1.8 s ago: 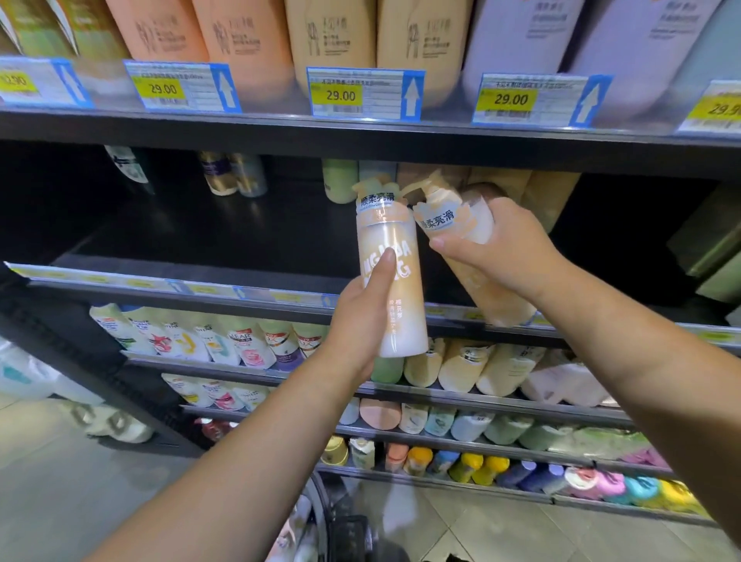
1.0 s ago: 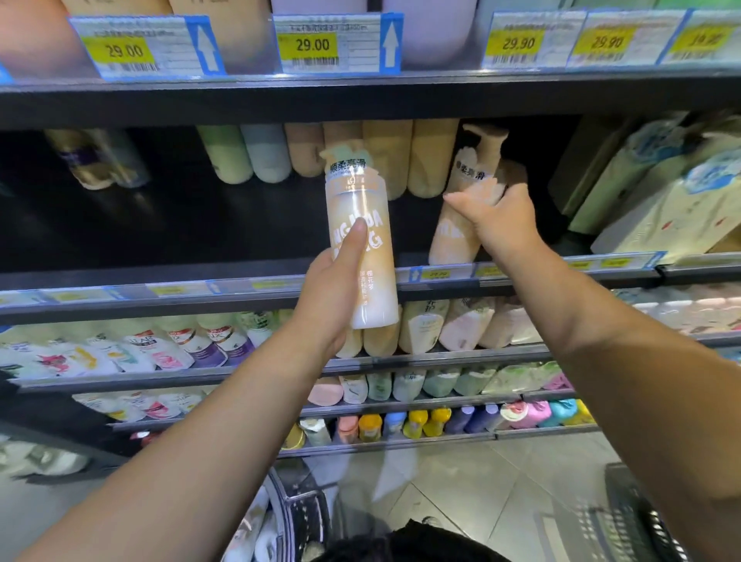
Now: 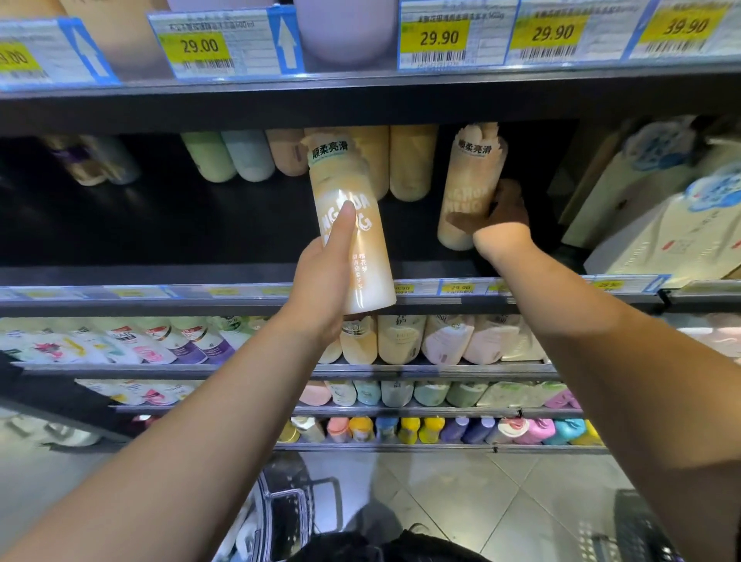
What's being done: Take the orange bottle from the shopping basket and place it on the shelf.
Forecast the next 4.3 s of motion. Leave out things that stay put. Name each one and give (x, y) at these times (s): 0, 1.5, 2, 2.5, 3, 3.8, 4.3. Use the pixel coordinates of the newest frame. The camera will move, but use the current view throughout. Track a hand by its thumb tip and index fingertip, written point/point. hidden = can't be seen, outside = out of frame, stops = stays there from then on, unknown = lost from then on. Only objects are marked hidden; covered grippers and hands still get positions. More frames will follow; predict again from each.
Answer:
orange and white pump bottle: (469, 191) (498, 147) (503, 149) (509, 144) (510, 148) (509, 144) (506, 141)
orange and white pump bottle: (352, 228) (420, 203) (452, 190) (472, 172) (469, 170) (469, 152) (469, 144)
left hand: (353, 202)/(373, 228) (428, 173)/(424, 203) (480, 176)/(455, 188) (497, 184)/(462, 173) (482, 205)/(443, 202) (467, 204)/(458, 185) (472, 207)/(467, 170)
right hand: (446, 213)/(490, 186) (481, 167)/(508, 151) (487, 175)/(517, 155) (501, 186)/(506, 171) (500, 190)/(497, 178) (491, 200)/(489, 185) (491, 194)/(490, 173)

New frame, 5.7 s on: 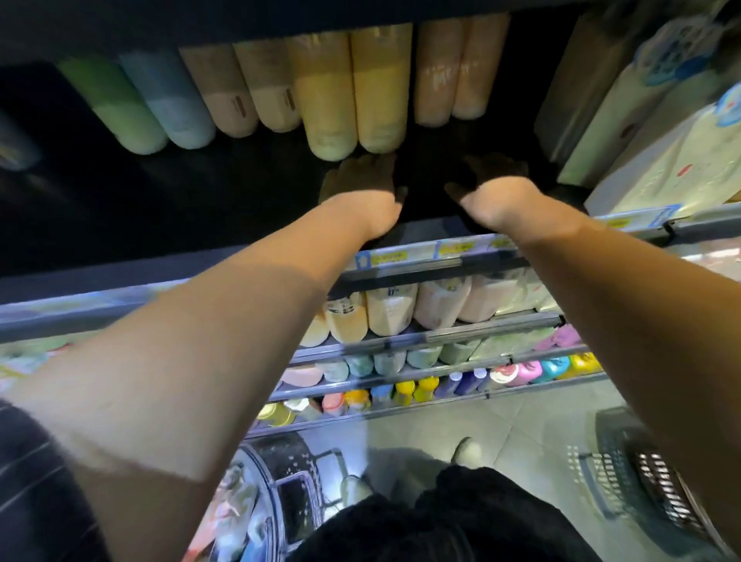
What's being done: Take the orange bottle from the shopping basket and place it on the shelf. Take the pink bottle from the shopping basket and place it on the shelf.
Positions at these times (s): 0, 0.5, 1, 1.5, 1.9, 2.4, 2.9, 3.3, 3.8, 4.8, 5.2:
left hand: (401, 186)/(388, 157) (366, 263)/(338, 233) (267, 478)/(225, 431) outside outside outside outside outside outside outside outside
right hand: (446, 183)/(466, 159) (433, 258)/(442, 219) (339, 468)/(318, 407) outside outside outside outside outside outside outside (170, 540)/(196, 540)

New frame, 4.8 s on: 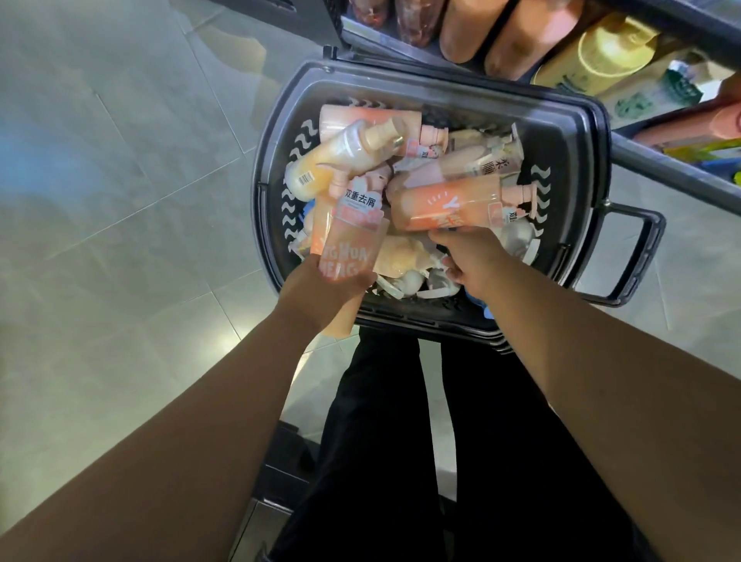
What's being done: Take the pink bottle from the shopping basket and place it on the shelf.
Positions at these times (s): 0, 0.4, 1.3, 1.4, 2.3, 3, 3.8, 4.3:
pink pump bottle: (351, 247) (358, 235) (329, 216) (324, 215) (275, 193) hidden hidden hidden
pink pump bottle: (454, 203) (454, 197) (407, 167) (403, 172) (422, 174) hidden hidden hidden
left hand: (378, 269)/(352, 262) (387, 252)/(359, 249) (354, 226)/(339, 226) (352, 228)/(336, 229) (321, 198)/(309, 208) unknown
right hand: (431, 228)/(437, 234) (423, 189)/(441, 208) (378, 173)/(423, 164) (374, 176)/(420, 170) (401, 176)/(431, 157) unknown

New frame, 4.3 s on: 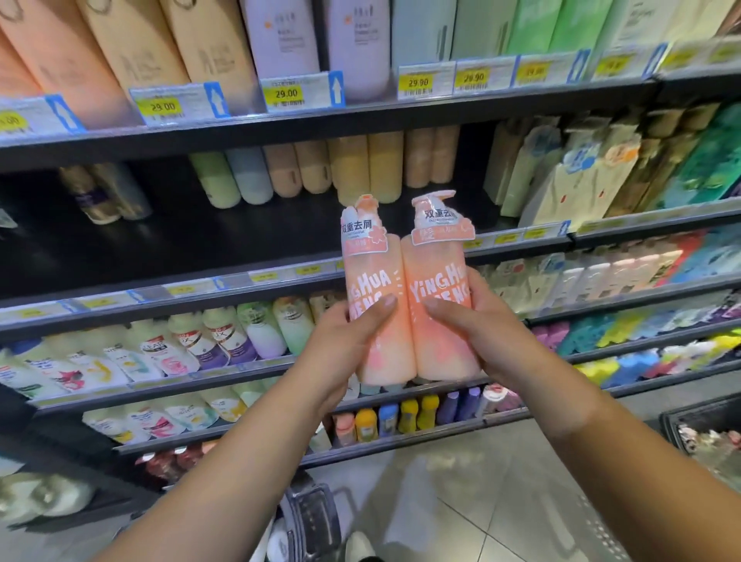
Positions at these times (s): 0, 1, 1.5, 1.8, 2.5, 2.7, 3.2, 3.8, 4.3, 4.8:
pink pump bottle: (377, 301) (393, 201) (397, 196) (408, 194) (405, 191) (404, 192) (411, 193) (437, 178) (448, 177) (451, 175)
pink pump bottle: (440, 298) (433, 128) (468, 145) (481, 154) (480, 152) (476, 150) (474, 148) (495, 135) stops
left hand: (394, 297)/(395, 295) (401, 190)/(405, 202) (405, 186)/(406, 202) (415, 187)/(413, 200) (411, 191)/(413, 195) (413, 192)/(407, 199) (421, 190)/(419, 198) (462, 175)/(441, 183) (460, 201)/(436, 183) (441, 196)/(436, 193)
right hand: (423, 300)/(434, 263) (438, 205)/(462, 198) (444, 209)/(453, 202) (447, 202)/(459, 203) (443, 181)/(463, 171) (442, 178)/(464, 170) (442, 178)/(465, 170) (450, 215)/(449, 196) (443, 208)/(451, 193) (449, 209)/(455, 194)

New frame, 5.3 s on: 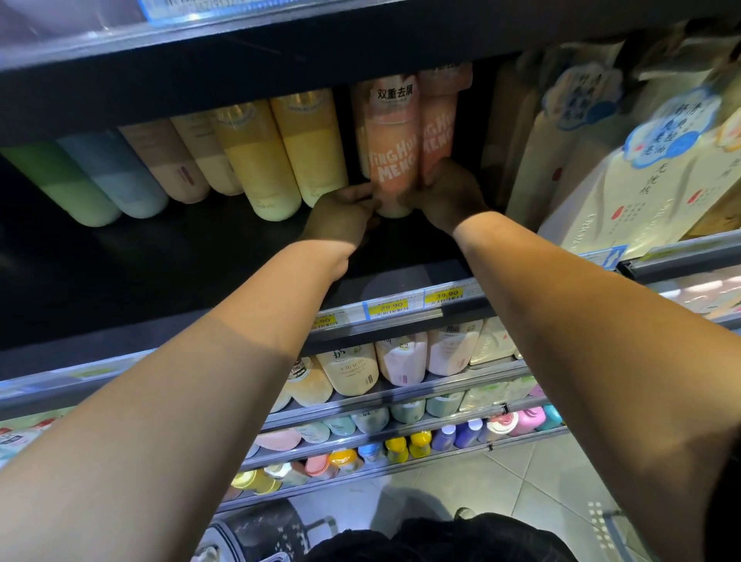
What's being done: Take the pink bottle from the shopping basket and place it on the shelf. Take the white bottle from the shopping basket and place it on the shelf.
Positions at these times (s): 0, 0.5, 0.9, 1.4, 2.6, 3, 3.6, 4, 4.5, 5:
pink pump bottle: (393, 147) (385, 136) (381, 135) (380, 147) stops
pink pump bottle: (439, 122) (439, 122) (431, 124) (429, 140) stops
left hand: (370, 203)/(376, 185) (377, 215)/(380, 187) (373, 218)/(371, 187) (368, 235)/(366, 206) outside outside outside outside outside outside
right hand: (392, 198)/(416, 180) (395, 188)/(398, 188) (407, 188)/(399, 185) (392, 216)/(405, 192) outside outside outside outside outside outside

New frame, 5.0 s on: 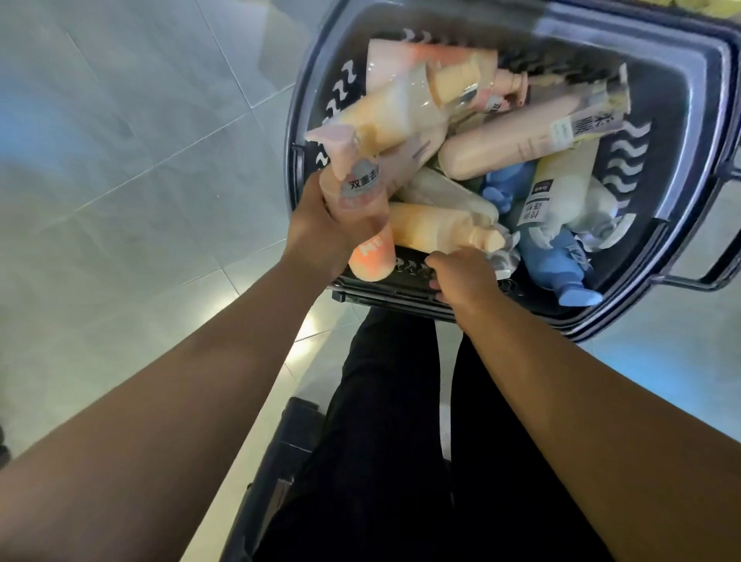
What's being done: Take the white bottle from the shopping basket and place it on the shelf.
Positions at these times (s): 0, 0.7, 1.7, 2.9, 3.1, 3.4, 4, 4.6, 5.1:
pink pump bottle: (360, 211) (308, 222) (306, 266) hidden hidden hidden hidden hidden hidden
orange and white pump bottle: (434, 229) (424, 195) (583, 273) hidden hidden hidden hidden hidden hidden
left hand: (385, 221)/(348, 178) (312, 212)/(290, 188) (270, 227)/(323, 164) unknown
right hand: (426, 257)/(435, 265) (399, 181)/(451, 167) unknown

